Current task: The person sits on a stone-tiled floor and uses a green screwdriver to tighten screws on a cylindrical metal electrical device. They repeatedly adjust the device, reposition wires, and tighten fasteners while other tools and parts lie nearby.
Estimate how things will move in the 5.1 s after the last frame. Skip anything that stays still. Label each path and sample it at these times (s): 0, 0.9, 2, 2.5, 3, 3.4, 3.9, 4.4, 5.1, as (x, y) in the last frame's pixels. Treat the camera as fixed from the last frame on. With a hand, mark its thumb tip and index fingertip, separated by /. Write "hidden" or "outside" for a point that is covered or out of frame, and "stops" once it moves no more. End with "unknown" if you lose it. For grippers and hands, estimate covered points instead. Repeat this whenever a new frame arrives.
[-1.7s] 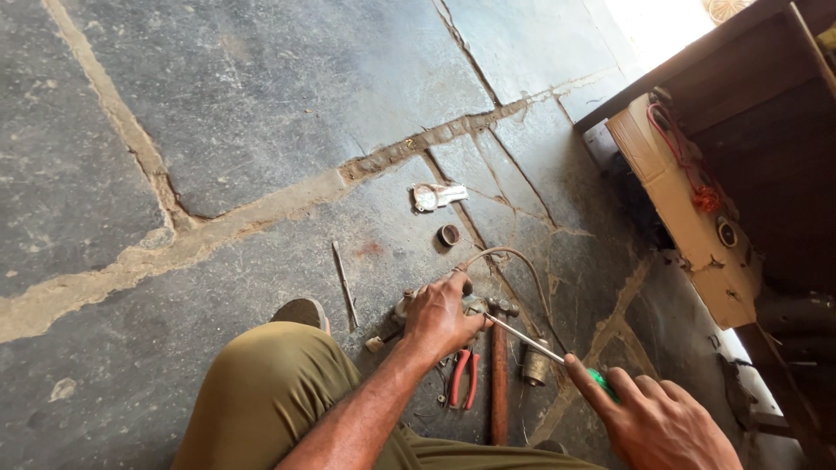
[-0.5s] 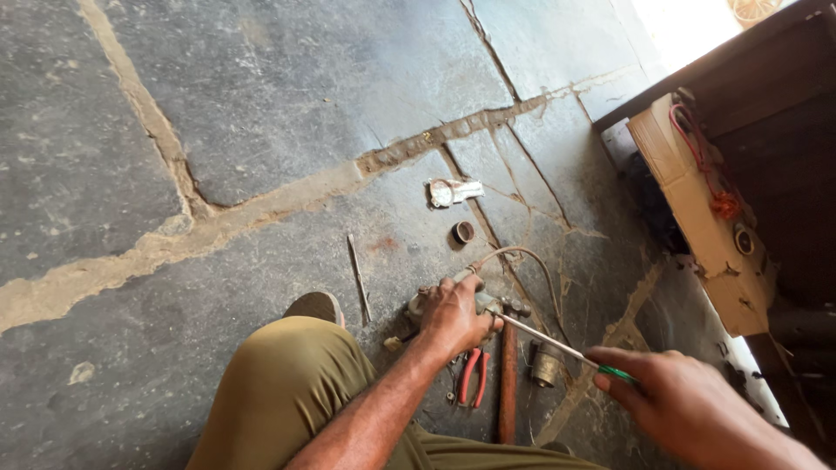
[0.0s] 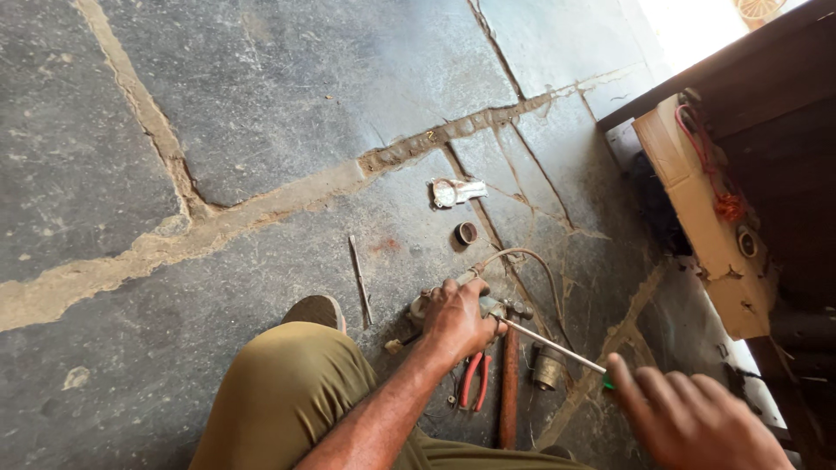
left hand: (491, 327)/(480, 289) (498, 329)/(481, 293) (505, 328)/(495, 304) (491, 321)/(497, 298) (492, 321)/(496, 299) (497, 322)/(498, 297) (499, 327)/(481, 288) stops
right hand: (629, 407)/(614, 357) (639, 406)/(616, 358) (620, 392)/(631, 387) (626, 386)/(638, 395) (622, 396)/(633, 389) (630, 403)/(613, 358) (644, 391)/(612, 361) (639, 393)/(618, 353) (621, 382)/(627, 385)

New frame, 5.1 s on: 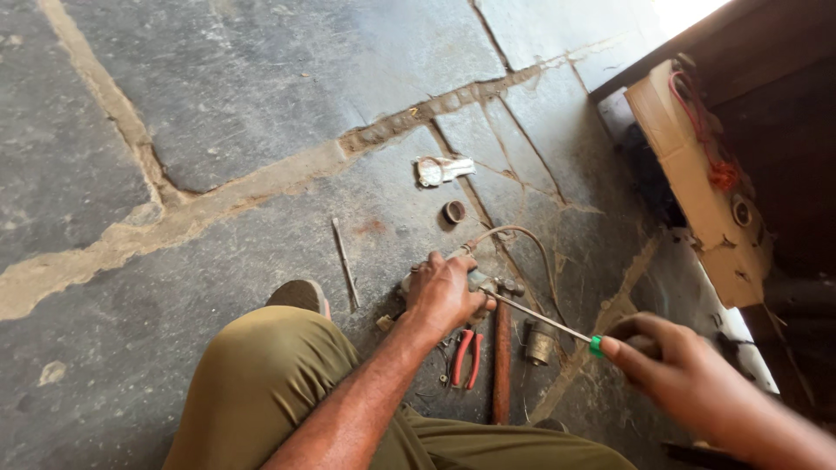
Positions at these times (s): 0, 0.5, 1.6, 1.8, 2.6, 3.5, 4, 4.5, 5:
green-handled screwdriver: (596, 343) (602, 336) (587, 358) (581, 355) (590, 338) (603, 342) (605, 343) (598, 341) (592, 350)
right hand: (612, 355)/(618, 358) (618, 385)/(623, 359) (660, 424)/(666, 386) (648, 422)/(658, 386) (657, 389)/(678, 354) (654, 372)/(659, 348) (674, 350)/(668, 348) (654, 362)/(659, 358) (639, 373)/(644, 345)

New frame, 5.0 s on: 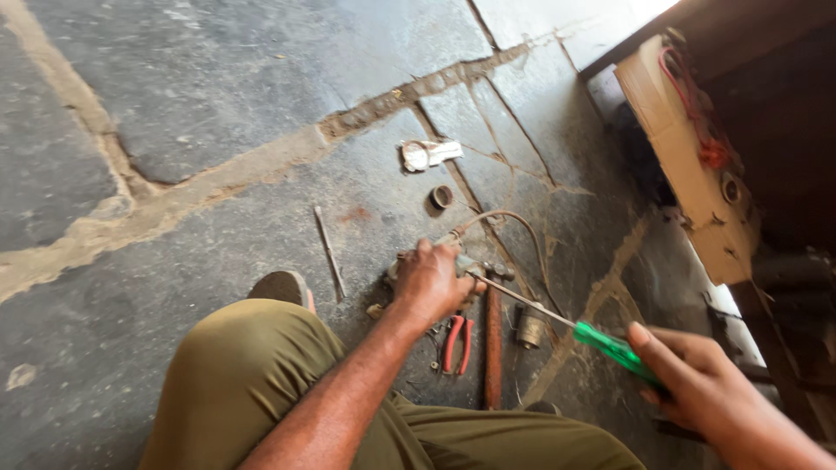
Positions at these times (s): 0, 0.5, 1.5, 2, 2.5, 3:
green-handled screwdriver: (583, 332) (587, 319) (578, 326) (578, 322) (563, 317) (544, 311)
left hand: (483, 287)/(454, 257) (481, 290)/(458, 264) (479, 291)/(444, 257) (477, 291)/(450, 266) (466, 289)/(447, 253) (455, 289)/(434, 261)
right hand: (629, 353)/(634, 325) (650, 340)/(646, 316) (657, 364)/(612, 337) (658, 367)/(624, 330) (612, 363)/(610, 330) (573, 350)/(598, 307)

